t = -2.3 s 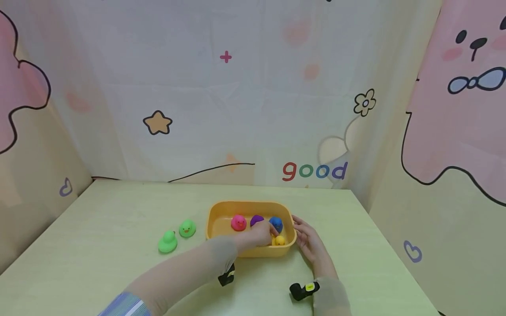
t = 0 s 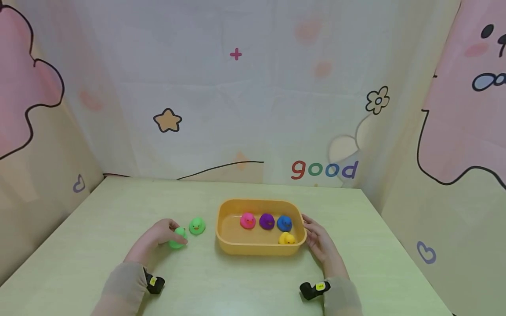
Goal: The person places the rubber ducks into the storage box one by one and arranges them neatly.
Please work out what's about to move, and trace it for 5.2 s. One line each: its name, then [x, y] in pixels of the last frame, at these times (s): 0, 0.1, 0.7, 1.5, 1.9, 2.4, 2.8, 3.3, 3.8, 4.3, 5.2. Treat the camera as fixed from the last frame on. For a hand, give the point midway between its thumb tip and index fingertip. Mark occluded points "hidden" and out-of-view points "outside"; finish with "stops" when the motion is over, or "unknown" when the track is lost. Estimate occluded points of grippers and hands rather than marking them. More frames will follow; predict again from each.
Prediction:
green rubber duck: [179, 238] [179, 238] [176, 230] [176, 232] [177, 233] [177, 231] [172, 224] [172, 220] [177, 216] [194, 206] [248, 207]
left hand: [190, 231] [189, 231] [188, 223] [186, 223] [185, 229] [189, 227] [183, 219] [182, 216] [187, 210] [202, 202] [251, 202]

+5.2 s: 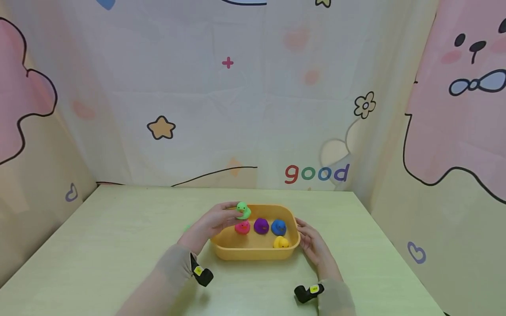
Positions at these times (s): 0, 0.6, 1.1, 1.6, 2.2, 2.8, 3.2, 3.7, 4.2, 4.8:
green rubber duck: [243, 211] [263, 226] [268, 236] [267, 243] stops
left hand: [246, 206] [266, 221] [271, 232] [269, 238] [254, 219] [209, 208] [199, 218] [197, 228] [203, 228] [195, 221]

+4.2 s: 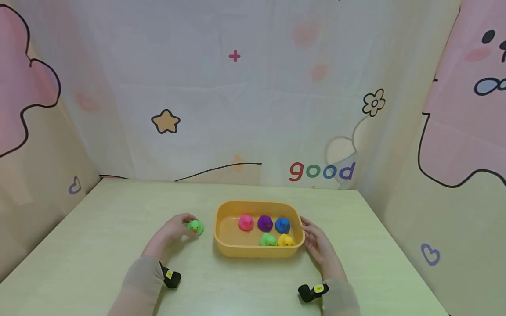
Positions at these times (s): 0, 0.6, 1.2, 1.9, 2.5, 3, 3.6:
green rubber duck: [195, 228] [189, 221] [187, 217] [195, 212] [224, 201] [246, 219] [252, 234]
left hand: [207, 224] [198, 217] [197, 213] [203, 207] [230, 198] [250, 216] [257, 230]

